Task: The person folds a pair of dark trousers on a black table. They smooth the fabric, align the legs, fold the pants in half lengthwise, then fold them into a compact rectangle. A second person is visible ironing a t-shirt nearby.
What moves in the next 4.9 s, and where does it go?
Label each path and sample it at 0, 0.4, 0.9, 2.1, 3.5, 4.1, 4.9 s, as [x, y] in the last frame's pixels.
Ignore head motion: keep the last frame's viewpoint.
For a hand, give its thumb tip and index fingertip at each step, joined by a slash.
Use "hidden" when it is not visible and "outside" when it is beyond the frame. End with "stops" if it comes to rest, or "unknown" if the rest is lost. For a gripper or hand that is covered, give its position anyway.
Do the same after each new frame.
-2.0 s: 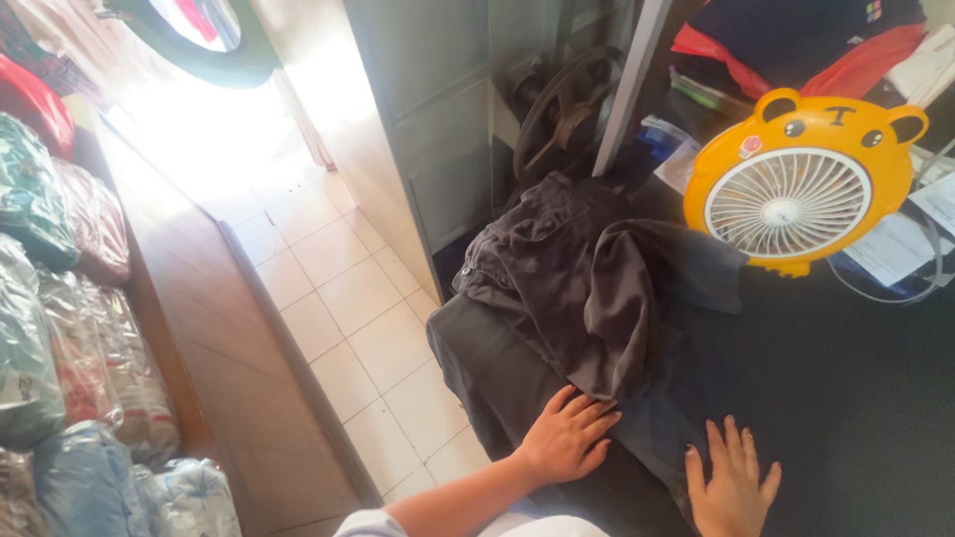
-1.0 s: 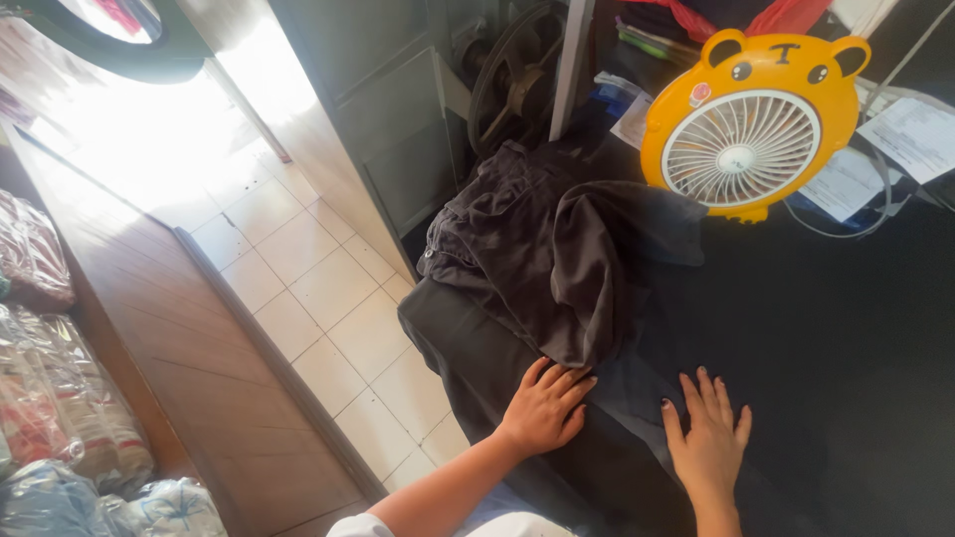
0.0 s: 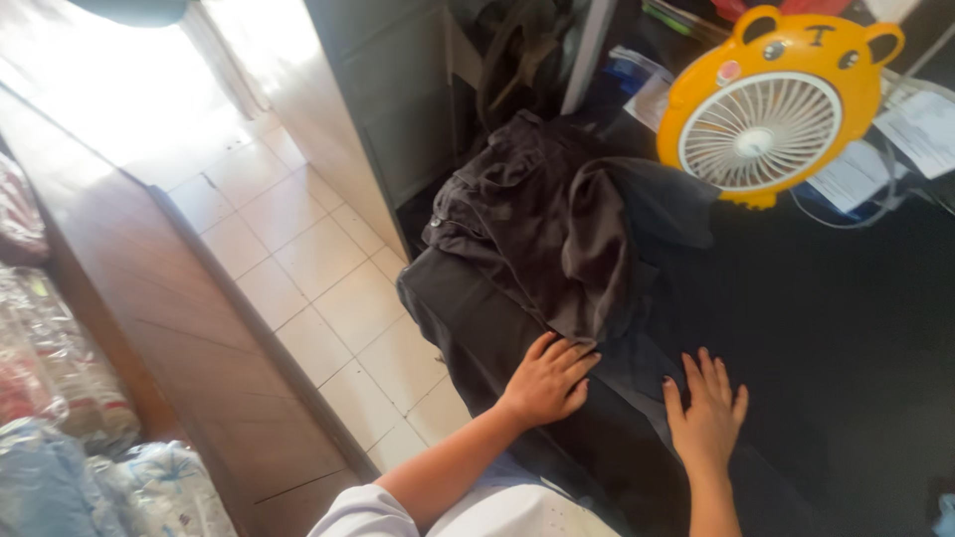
dark gray trousers: [552, 231] [552, 231] [552, 231] [552, 231] [575, 246] [604, 294] [602, 312]
left hand: [586, 384]/[596, 354] [522, 355]/[527, 318] [503, 297]/[473, 261] [504, 313]/[475, 273] [478, 344]/[485, 283] [476, 341]/[482, 281] [474, 356]/[475, 281]
right hand: [670, 379]/[687, 357] [676, 406]/[698, 381] [675, 404]/[695, 379] [668, 374]/[691, 357] [617, 251]/[631, 233] [758, 378]/[744, 377] [767, 383]/[765, 364]

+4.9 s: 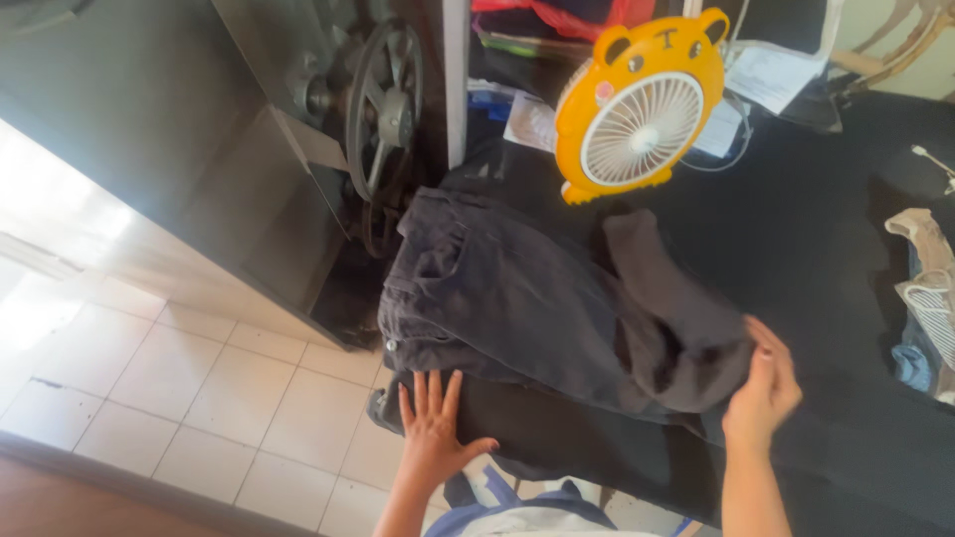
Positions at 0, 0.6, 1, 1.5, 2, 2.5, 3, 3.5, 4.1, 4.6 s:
dark gray trousers: [575, 328] [563, 319] [595, 344] [572, 358] [566, 333] [628, 320] [590, 320] [590, 320] [624, 318] [642, 327]
left hand: [495, 447]/[454, 371] [536, 408]/[479, 378] [602, 412]/[537, 395] [650, 420]/[628, 371] [652, 416]/[638, 370] [673, 388]/[686, 350] [715, 453]/[709, 405] [478, 390]/[478, 371] [418, 357]/[394, 338] [410, 337]/[390, 326]
right hand: [764, 348]/[751, 330] [767, 345]/[757, 338] [837, 415]/[836, 401] [900, 432]/[914, 419] [845, 387]/[860, 386] outside [889, 362]/[900, 349] [628, 349]/[621, 326] [415, 323]/[416, 281] [451, 289]/[440, 264]

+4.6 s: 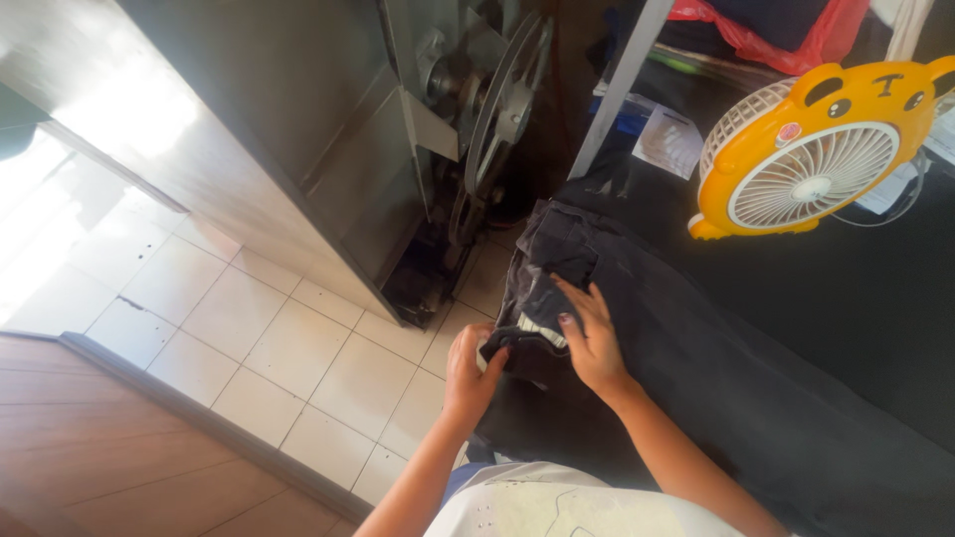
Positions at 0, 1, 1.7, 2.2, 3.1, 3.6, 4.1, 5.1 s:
dark gray trousers: [716, 365] [725, 384] [729, 405] [734, 405] [732, 430] [730, 420] [733, 396] [695, 402]
left hand: [505, 350]/[488, 335] [507, 333]/[495, 328] [467, 336]/[469, 331] [516, 339]/[493, 322] [480, 356]/[475, 343] [478, 369]/[478, 352] [476, 379]/[475, 363] [476, 374]/[475, 355]
right hand: [564, 313]/[554, 284] [591, 318]/[586, 293] [559, 329]/[563, 293] [560, 331]/[561, 324] [536, 357]/[540, 315] [580, 259]/[569, 248] [553, 319]/[548, 303] [562, 268]/[544, 274]

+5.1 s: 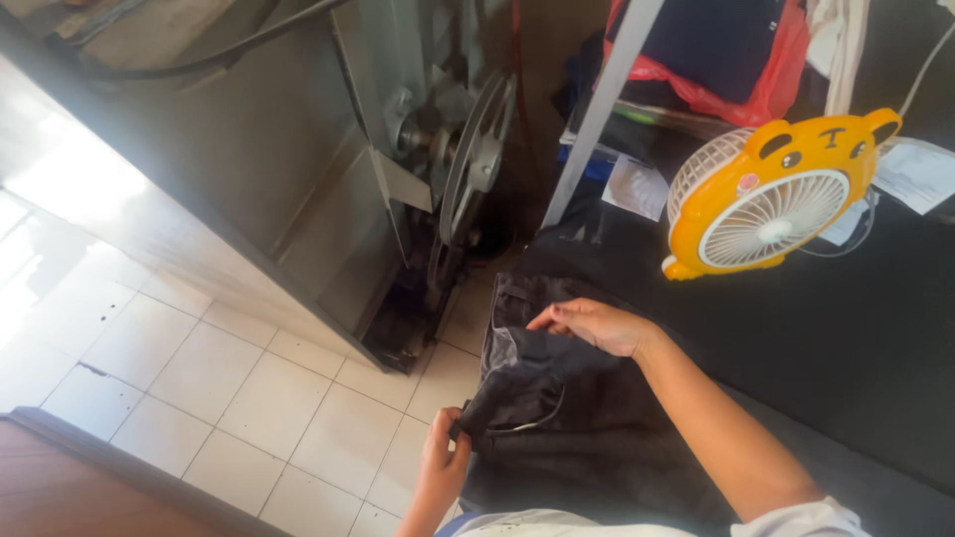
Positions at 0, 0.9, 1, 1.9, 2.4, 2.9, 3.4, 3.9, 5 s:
dark gray trousers: [686, 433] [690, 432] [687, 429] [737, 457] [731, 447] [722, 431] [712, 426] [710, 437] [707, 440]
left hand: [463, 432]/[461, 412] [466, 431]/[462, 411] [466, 436]/[460, 414] [564, 396]/[566, 362] [533, 292]/[518, 276] [540, 272]/[524, 258] [471, 391]/[456, 391] [466, 441]/[451, 445] [461, 439]/[453, 445]
right hand: [543, 320]/[525, 326] [541, 269]/[543, 270] [540, 268]/[543, 269] [614, 330]/[620, 322] [637, 341]/[647, 340] [641, 335]/[655, 329] [643, 329]/[656, 322] [656, 347]/[655, 344] [559, 293]/[560, 288]

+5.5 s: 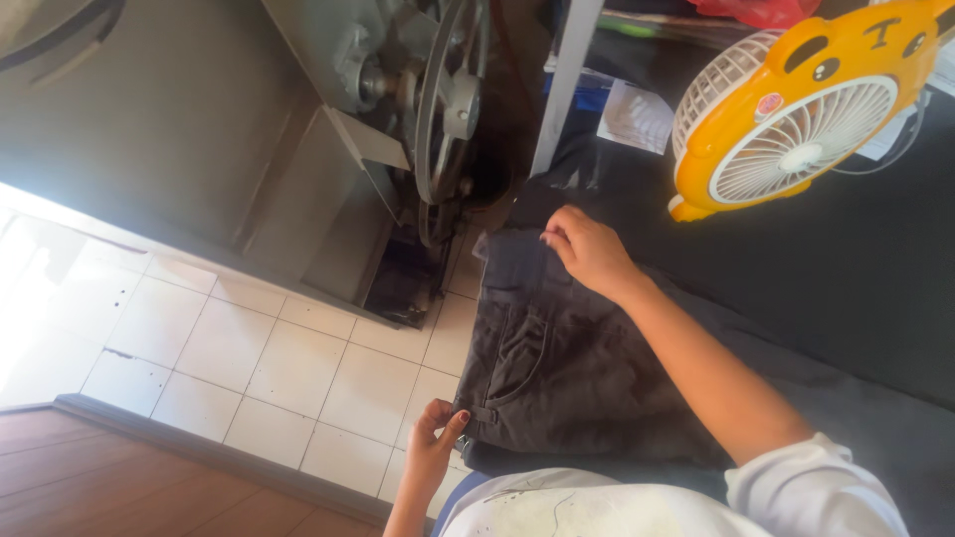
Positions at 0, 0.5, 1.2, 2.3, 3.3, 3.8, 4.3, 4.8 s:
dark gray trousers: [701, 380] [705, 393] [750, 413] stops
left hand: [466, 413]/[457, 423] [466, 383]/[443, 361] [572, 297]/[551, 250] [614, 350]/[603, 299] [611, 349]/[596, 297] [601, 340]/[583, 288] [717, 439]/[701, 393] [798, 495]/[793, 442]
right hand: [547, 239]/[555, 236] [542, 232]/[550, 231] [700, 318]/[710, 308] [637, 354]/[657, 318] [635, 355]/[653, 319] [643, 374]/[663, 328] [730, 425]/[753, 380] [871, 494]/[903, 457]

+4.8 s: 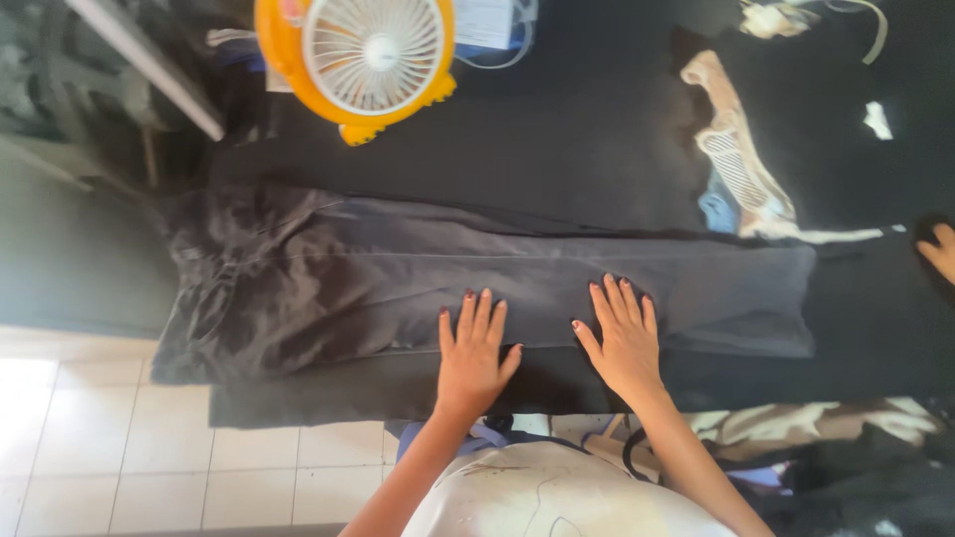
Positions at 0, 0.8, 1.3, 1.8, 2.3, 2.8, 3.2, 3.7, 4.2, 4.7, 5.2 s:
dark gray trousers: [463, 291] [463, 291] [451, 289] [450, 286] [460, 287] [456, 286] [439, 285] [451, 276] [460, 277] [473, 279] [473, 279]
left hand: [516, 346]/[498, 302] [503, 346]/[498, 307] [502, 345]/[501, 312] [502, 345]/[501, 314] [499, 344]/[503, 317] [487, 355]/[497, 339] [486, 354]/[496, 339] [511, 340]/[517, 328] [535, 264]/[527, 229] [593, 313]/[587, 257] [588, 309]/[583, 257]
right hand: [577, 324]/[595, 285] [777, 333]/[802, 320] [785, 322]/[804, 311] [778, 321]/[798, 316] [834, 269]/[854, 262] [805, 352]/[799, 357] [791, 275]/[795, 294] [801, 238]/[803, 239] [810, 234]/[823, 223] [559, 270]/[562, 234] [750, 270]/[773, 254]

